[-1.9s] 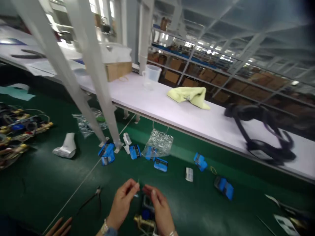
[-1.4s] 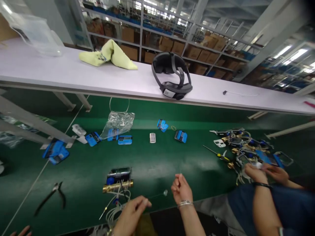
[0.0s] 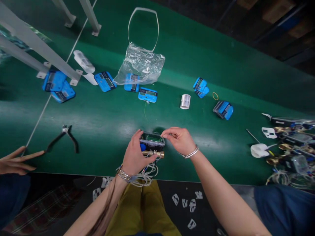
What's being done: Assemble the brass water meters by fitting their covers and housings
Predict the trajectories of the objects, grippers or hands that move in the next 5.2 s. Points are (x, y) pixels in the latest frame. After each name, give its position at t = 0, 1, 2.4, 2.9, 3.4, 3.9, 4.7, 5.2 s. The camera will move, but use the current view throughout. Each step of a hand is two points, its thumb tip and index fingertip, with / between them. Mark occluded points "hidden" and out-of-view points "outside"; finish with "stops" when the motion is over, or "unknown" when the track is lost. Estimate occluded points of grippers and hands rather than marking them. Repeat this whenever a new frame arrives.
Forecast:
small plastic seal with thin wire: hidden hidden hidden (174, 146) (175, 155) (173, 155) (172, 157) (171, 157)
left hand: (155, 155)/(144, 132) (156, 154)/(144, 132) (156, 151)/(153, 152) (139, 160)/(139, 160) (154, 146)/(152, 146) (166, 157)/(163, 153) (163, 160)/(164, 163) (162, 160)/(163, 163)
right hand: (164, 135)/(162, 137) (161, 140)/(160, 142) (167, 145)/(165, 145) (171, 148)/(169, 145) (170, 158)/(170, 154) (177, 155)/(167, 155) (176, 158)/(165, 158) (174, 159)/(164, 158)

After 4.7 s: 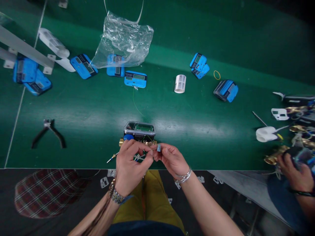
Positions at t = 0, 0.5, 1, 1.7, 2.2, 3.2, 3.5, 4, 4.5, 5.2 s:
left hand: (148, 151)/(149, 154) (148, 151)/(149, 154) (149, 152)/(149, 156) (148, 151)/(148, 154) (147, 152)/(147, 154) (148, 151)/(148, 154) (149, 151)/(149, 154) (151, 151)/(152, 152) (151, 152)/(154, 151) (149, 151)/(151, 145)
right hand: (163, 149)/(151, 148) (161, 149)/(151, 148) (162, 150)/(152, 148) (161, 151)/(151, 149) (161, 151)/(151, 150) (162, 150)/(152, 150) (161, 151)/(153, 149) (158, 153)/(154, 150) stops

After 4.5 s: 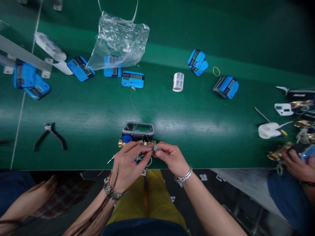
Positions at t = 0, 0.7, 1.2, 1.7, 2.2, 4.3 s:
left hand: (149, 152)/(151, 151) (147, 152)/(148, 145) (147, 152)/(149, 152) (145, 154)/(154, 142) (146, 153)/(149, 151) (138, 141)/(141, 143)
right hand: (155, 153)/(151, 150) (155, 151)/(151, 151) (153, 155)/(151, 149) (147, 160)/(149, 153) (153, 153)/(152, 153) (148, 140)/(140, 138)

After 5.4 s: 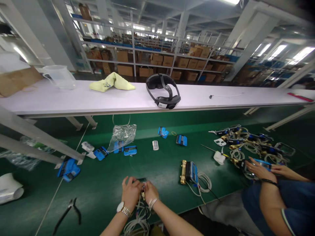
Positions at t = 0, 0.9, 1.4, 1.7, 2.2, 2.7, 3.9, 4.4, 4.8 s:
left hand: (142, 186)/(145, 187) (142, 184)/(143, 186) (140, 185)/(143, 186) (140, 184)/(140, 186) (134, 167)/(133, 165) (136, 153)/(133, 155) (144, 212)/(143, 223) (140, 204)/(141, 218) (129, 201)/(130, 212)
right hand: (146, 183)/(144, 186) (145, 185)/(143, 186) (140, 184)/(141, 187) (143, 188)/(141, 187) (154, 192)/(153, 196) (169, 199)/(170, 209) (157, 194)/(159, 201) (145, 197)/(144, 197) (140, 174)/(139, 176)

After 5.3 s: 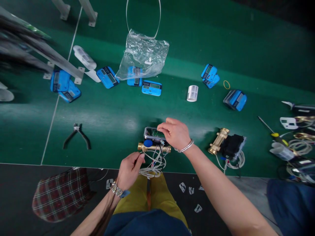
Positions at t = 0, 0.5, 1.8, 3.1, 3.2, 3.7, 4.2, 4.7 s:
small plastic seal with thin wire: hidden hidden (172, 147) (168, 146) (168, 145) (168, 145) (167, 148) (164, 152)
left hand: (143, 156)/(143, 164) (152, 150)/(143, 147) (162, 150)/(162, 150) (162, 151)/(161, 153) (161, 150)/(161, 153) (161, 151)/(161, 154) (162, 151)/(161, 154) (160, 152)/(165, 144)
right hand: (160, 128)/(158, 131) (155, 134)/(151, 133) (175, 149)/(170, 141) (173, 147)/(166, 141) (172, 147)/(166, 141) (172, 147)/(166, 141) (168, 151)/(165, 143) (161, 156)/(168, 134)

